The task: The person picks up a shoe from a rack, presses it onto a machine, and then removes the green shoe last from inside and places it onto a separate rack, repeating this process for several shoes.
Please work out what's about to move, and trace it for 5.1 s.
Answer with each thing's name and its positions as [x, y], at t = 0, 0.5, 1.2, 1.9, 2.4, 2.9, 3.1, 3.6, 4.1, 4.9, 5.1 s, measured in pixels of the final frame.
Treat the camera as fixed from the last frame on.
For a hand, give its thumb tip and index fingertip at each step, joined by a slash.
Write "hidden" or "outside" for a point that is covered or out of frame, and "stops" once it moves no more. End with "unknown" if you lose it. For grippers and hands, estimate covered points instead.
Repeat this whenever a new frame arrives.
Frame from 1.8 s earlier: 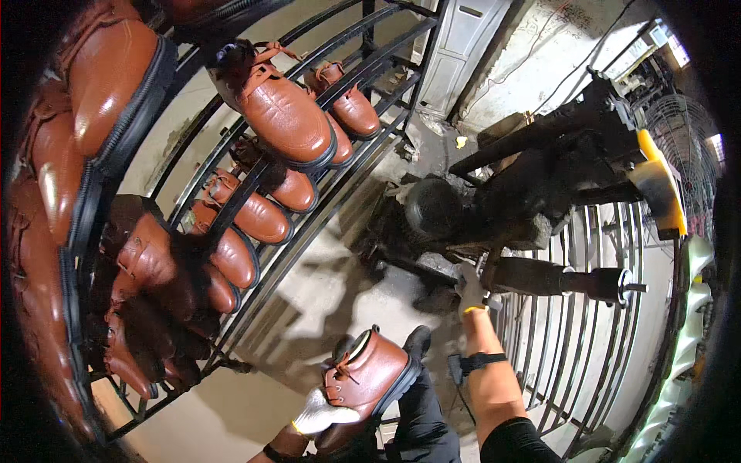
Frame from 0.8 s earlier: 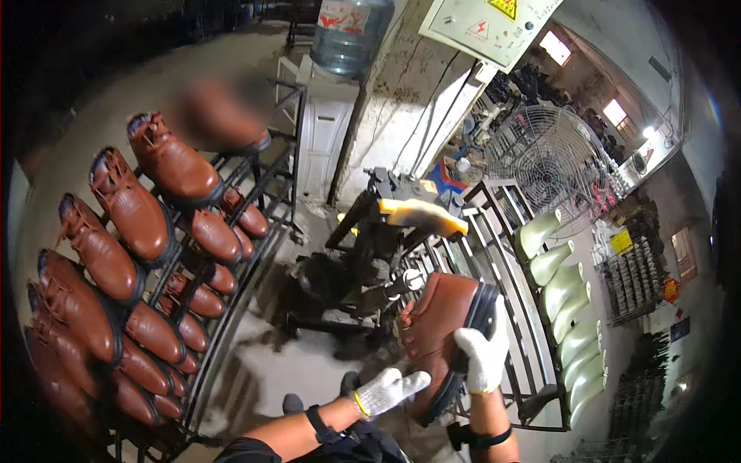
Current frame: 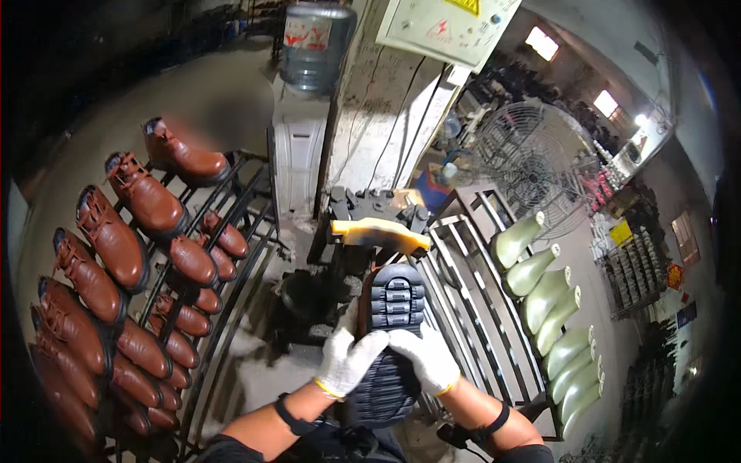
brown leather shoe: [388, 345] [380, 346] [396, 357] [161, 317] [172, 296] stops
brown leather shoe: [144, 350] [144, 350] [144, 350] [144, 350] [148, 354] [251, 392] [309, 389] [380, 384] [408, 335] [386, 340] [387, 338]
green shoe last: hidden hidden hidden [413, 319] [387, 339] [394, 381] [469, 394] [524, 403] stops
left hand: [381, 336]/[369, 298] [375, 348]/[357, 307] [378, 412]/[344, 365] [142, 292]/[135, 306] [124, 326]/[127, 339] [239, 385]/[245, 371] [291, 392]/[298, 369] [371, 386]/[374, 370] [328, 389]/[327, 382] [370, 337]/[362, 307] [369, 344]/[356, 314]
right hand: [392, 338]/[388, 321] [387, 353]/[384, 333] [389, 394]/[386, 386] [334, 403]/[339, 395] [374, 315]/[396, 266] [399, 394]/[389, 384] [469, 402]/[452, 388] [462, 390]/[458, 383] [414, 321]/[453, 278] [384, 335]/[381, 317] [386, 339]/[386, 315]

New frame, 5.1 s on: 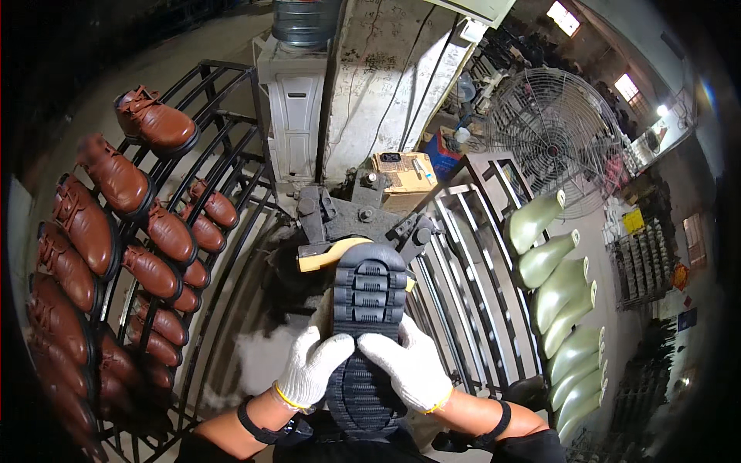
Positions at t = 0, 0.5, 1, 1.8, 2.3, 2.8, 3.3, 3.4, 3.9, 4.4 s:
brown leather shoe: [366, 338] [361, 344] [373, 330] [375, 324] [359, 339] [359, 336] [361, 333] [360, 334] [352, 349] [351, 345]
left hand: [345, 343]/[336, 302] [331, 348]/[352, 330] [325, 342]/[365, 333] [364, 322]/[357, 313] [350, 354]/[332, 306] [356, 357]/[324, 310] [358, 363]/[325, 314] [356, 364]/[321, 312] [390, 342]/[392, 332] [387, 334]/[387, 336]
right hand: [363, 341]/[367, 309] [364, 364]/[369, 327] [374, 360]/[380, 329] [378, 340]/[368, 326] [352, 364]/[370, 331] [353, 361]/[378, 326] [356, 364]/[377, 325] [356, 363]/[376, 325] [348, 357]/[365, 325] [339, 372]/[375, 330]

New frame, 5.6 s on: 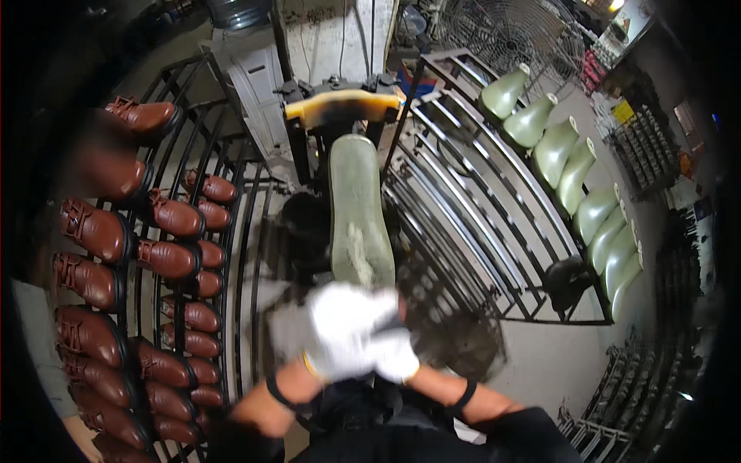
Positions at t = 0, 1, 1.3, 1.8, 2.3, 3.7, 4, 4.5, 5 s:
brown leather shoe: [370, 324] [266, 376] [259, 367] [156, 318] [150, 307] stops
brown leather shoe: [164, 367] [164, 367] [164, 367] [164, 367] [177, 378] [392, 291] [376, 292] [389, 209] [386, 196]
green shoe last: [359, 214] [359, 214] [359, 214] [359, 214] [359, 214] [537, 252] [542, 245] stops
green shoe last: hidden hidden hidden hidden hidden [389, 241] [358, 240] hidden hidden
left hand: [393, 330]/[389, 311] [283, 398]/[273, 371] [269, 393]/[241, 370] [150, 311]/[150, 323] [155, 357]/[152, 365] [378, 306]/[379, 285] [377, 301]/[379, 287] [361, 282]/[364, 269] [339, 181]/[343, 162]
right hand: [358, 338]/[380, 300] [313, 393]/[283, 343] [286, 362]/[270, 340] [330, 335]/[330, 327] [408, 244]/[400, 240] [544, 252]/[538, 247] [480, 261]/[472, 254] [384, 180]/[414, 127] [360, 170]/[378, 117]

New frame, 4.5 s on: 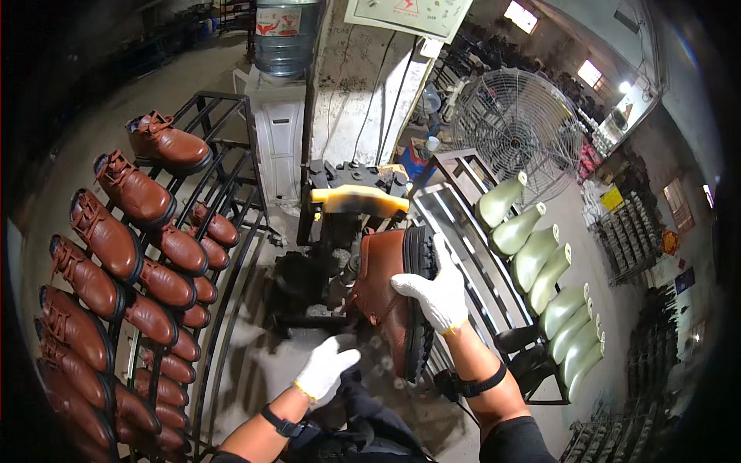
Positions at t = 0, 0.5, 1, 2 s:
brown leather shoe: [391, 299] [388, 290] [377, 293] [346, 404]
left hand: [355, 351]/[357, 340] [360, 272]/[363, 254] [363, 301]/[345, 267] [330, 440]/[321, 389]
right hand: [397, 281]/[427, 239] [382, 271]/[402, 227] [376, 301]/[377, 274] [352, 423]/[343, 407]

